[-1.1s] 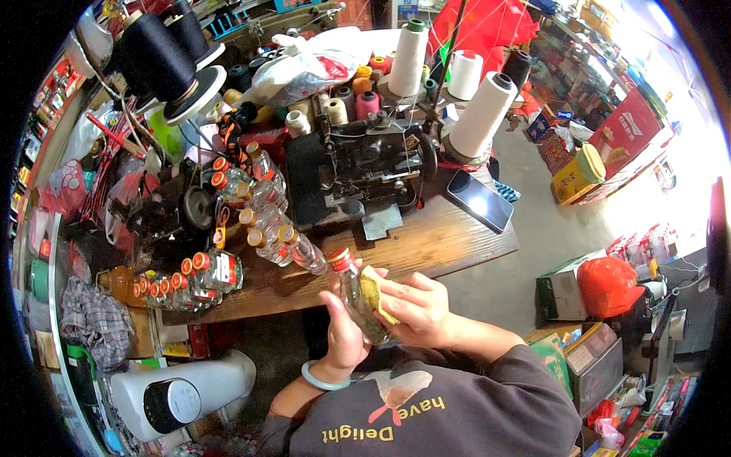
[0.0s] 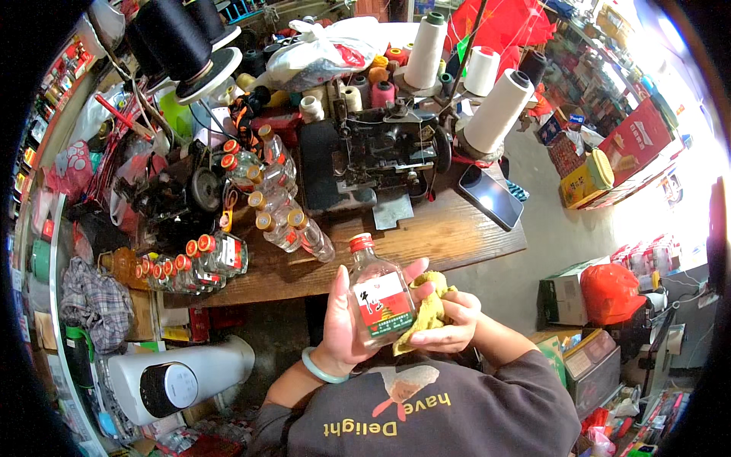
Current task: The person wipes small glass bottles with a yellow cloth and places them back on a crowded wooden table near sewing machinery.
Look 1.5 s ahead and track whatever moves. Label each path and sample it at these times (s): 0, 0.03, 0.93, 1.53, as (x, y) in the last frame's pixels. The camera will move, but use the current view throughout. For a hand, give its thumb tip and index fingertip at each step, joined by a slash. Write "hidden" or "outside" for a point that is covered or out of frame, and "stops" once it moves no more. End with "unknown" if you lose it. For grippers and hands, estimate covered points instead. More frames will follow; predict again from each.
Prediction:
small glass bottle with red cap and red-green label: (380, 294) (384, 290) (403, 305) (409, 306)
yellow cloth: (427, 308) (426, 308) (405, 284) (432, 326)
left hand: (338, 264)/(405, 260) (337, 264)/(403, 260) (416, 323)/(397, 292) (423, 325)/(408, 302)
right hand: (423, 333)/(410, 335) (422, 332)/(410, 334) (415, 280)/(433, 285) (428, 260)/(431, 280)

